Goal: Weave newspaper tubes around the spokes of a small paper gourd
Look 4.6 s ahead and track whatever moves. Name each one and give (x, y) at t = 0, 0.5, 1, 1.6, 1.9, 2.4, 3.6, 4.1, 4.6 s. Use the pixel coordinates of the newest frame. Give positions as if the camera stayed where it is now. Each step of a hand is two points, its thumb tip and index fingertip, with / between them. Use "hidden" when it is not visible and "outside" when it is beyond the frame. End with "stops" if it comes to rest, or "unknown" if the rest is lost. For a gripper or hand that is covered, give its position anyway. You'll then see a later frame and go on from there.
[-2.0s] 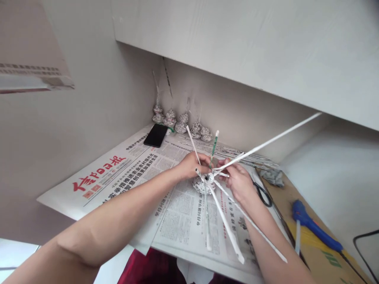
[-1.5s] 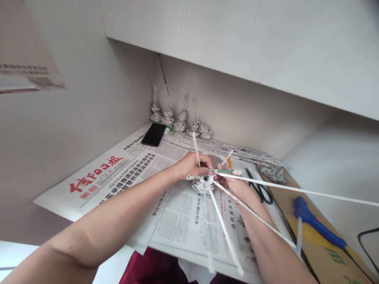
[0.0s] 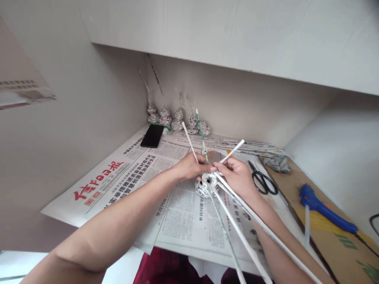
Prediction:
left hand: (219, 171)/(213, 172) (217, 163)/(208, 164) (213, 162)/(203, 167) (217, 171)/(212, 168) (218, 176)/(211, 167) (219, 173)/(211, 169) (219, 169)/(209, 166) stops
right hand: (215, 163)/(216, 167) (215, 163)/(217, 165) (212, 169)/(210, 170) (213, 166)/(211, 169) (213, 165)/(212, 167) (213, 165)/(218, 172) (214, 171)/(217, 175) (215, 174)/(218, 176) (213, 172)/(214, 173)

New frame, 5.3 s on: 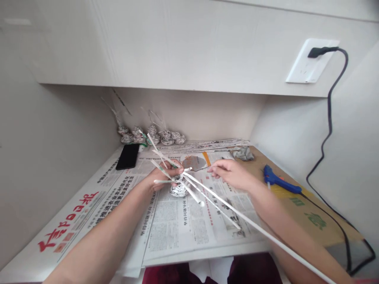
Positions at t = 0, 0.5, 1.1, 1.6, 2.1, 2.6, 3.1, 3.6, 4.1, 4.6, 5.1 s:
woven paper gourd with spokes: (179, 187) (179, 191) (181, 196) (185, 201) (184, 203) (183, 203) (181, 202) (181, 203) (171, 182) (161, 192) (157, 187)
blue hot glue gun: (278, 181) (273, 177) (259, 178) (244, 200) (237, 201) (229, 205) (223, 210) (229, 207) (276, 178) (271, 181) (271, 181)
left hand: (185, 171)/(182, 171) (184, 175)/(184, 174) (187, 179)/(187, 176) (193, 184)/(193, 181) (194, 186)/(194, 183) (195, 186)/(195, 184) (196, 189)/(193, 185) (194, 189)/(192, 184) (176, 162)/(173, 163) (162, 175)/(161, 174) (159, 172)/(159, 172)
right hand: (213, 168)/(211, 172) (282, 185)/(277, 173) (259, 189)/(257, 192) (241, 212)/(251, 232) (237, 213)/(242, 226) (237, 220)/(230, 211) (231, 219)/(229, 218) (244, 212)/(238, 203) (279, 181)/(276, 175) (237, 167)/(233, 165) (180, 153)/(178, 151)

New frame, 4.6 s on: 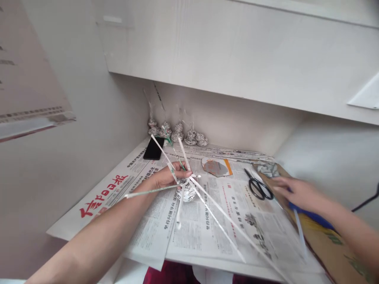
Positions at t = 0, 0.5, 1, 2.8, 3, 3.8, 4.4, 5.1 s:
woven paper gourd with spokes: (188, 190) (184, 185) (185, 184) (180, 175) (181, 177) (182, 181) stops
long rolled newspaper tube: hidden hidden hidden (217, 164) (223, 171) (221, 177) (222, 181) (221, 180)
left hand: (191, 174)/(189, 173) (189, 170)/(187, 170) (189, 170)/(186, 170) (185, 161)/(179, 161) (187, 163)/(181, 162) (191, 171)/(189, 169) stops
right hand: (264, 184)/(259, 180) (202, 156)/(199, 153) (202, 151)/(201, 149) (231, 169)/(218, 161) (237, 179)/(224, 171) (229, 182)/(219, 176) (224, 182)/(216, 179) (221, 180)/(212, 177)

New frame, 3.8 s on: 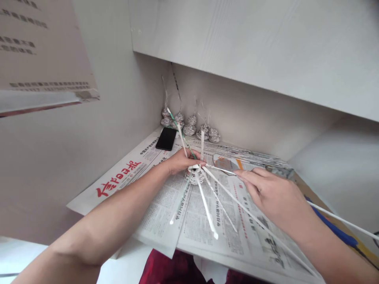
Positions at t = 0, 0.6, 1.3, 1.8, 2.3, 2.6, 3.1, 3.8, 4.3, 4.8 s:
woven paper gourd with spokes: (195, 174) (196, 176) (196, 174) (195, 175) (195, 175) (196, 176) (197, 177) (199, 176) (203, 177) (209, 180)
long rolled newspaper tube: (238, 175) (239, 179) (238, 178) (238, 181) (285, 213) (288, 217) (291, 227) (285, 221) (288, 222) (296, 226)
left hand: (206, 165)/(203, 163) (208, 165)/(203, 165) (208, 165)/(203, 165) (210, 166)/(207, 166) (210, 166)/(207, 165) (210, 166)/(207, 165) (212, 168)/(207, 168) (211, 165)/(206, 166) (213, 166)/(207, 168) (217, 170)/(210, 171)
right hand: (247, 181)/(236, 174) (242, 181)/(232, 176) (238, 178)/(227, 174) (233, 179)/(225, 175) (228, 176)/(222, 175) (227, 178)/(221, 176) (220, 175)/(218, 172) (214, 168)/(216, 172) (218, 169)/(216, 173) (219, 173)/(219, 178)

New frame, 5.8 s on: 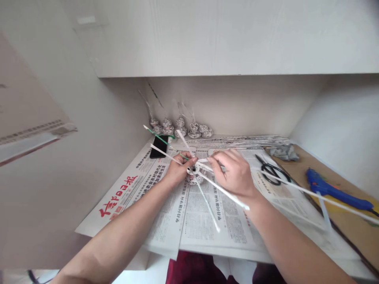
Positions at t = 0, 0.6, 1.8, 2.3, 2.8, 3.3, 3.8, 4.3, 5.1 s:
woven paper gourd with spokes: (195, 174) (196, 171) (218, 171) (223, 174) (222, 175) (220, 174) (222, 175) (221, 174) (219, 173)
long rolled newspaper tube: (287, 183) (277, 130) (338, 112) (343, 127) (336, 128) (313, 122) (343, 124) (328, 143) (325, 152)
left hand: (199, 159)/(194, 160) (195, 155)/(190, 156) (222, 157)/(214, 158) (226, 159)/(218, 159) (226, 161)/(218, 162) (224, 160)/(219, 159) (226, 163)/(223, 162) (222, 161)/(222, 161) (222, 157)/(219, 160)
right hand: (209, 160)/(211, 165) (203, 160)/(205, 155) (217, 156)/(217, 157) (225, 160)/(226, 161) (226, 160)/(225, 165) (225, 160)/(225, 164) (240, 149)/(232, 160) (228, 157)/(227, 162) (224, 163)/(228, 167)

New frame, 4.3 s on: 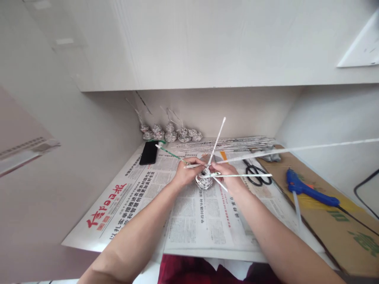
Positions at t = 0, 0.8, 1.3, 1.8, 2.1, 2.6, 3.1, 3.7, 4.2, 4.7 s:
woven paper gourd with spokes: (204, 179) (203, 178) (203, 179) (202, 180) (203, 180) (205, 180) (206, 180) (213, 182) (211, 182) (210, 185)
long rolled newspaper tube: (293, 149) (292, 157) (289, 160) (289, 163) (291, 162) (294, 165) (290, 162) (295, 154) (292, 139) (290, 135)
left hand: (206, 167)/(206, 166) (205, 163)/(203, 165) (207, 167)/(206, 167) (206, 169)/(203, 169) (208, 169)/(204, 169) (209, 170)/(206, 170) (212, 169)/(205, 169) (204, 173)/(208, 168) (211, 168)/(204, 167) (211, 175)/(208, 171)

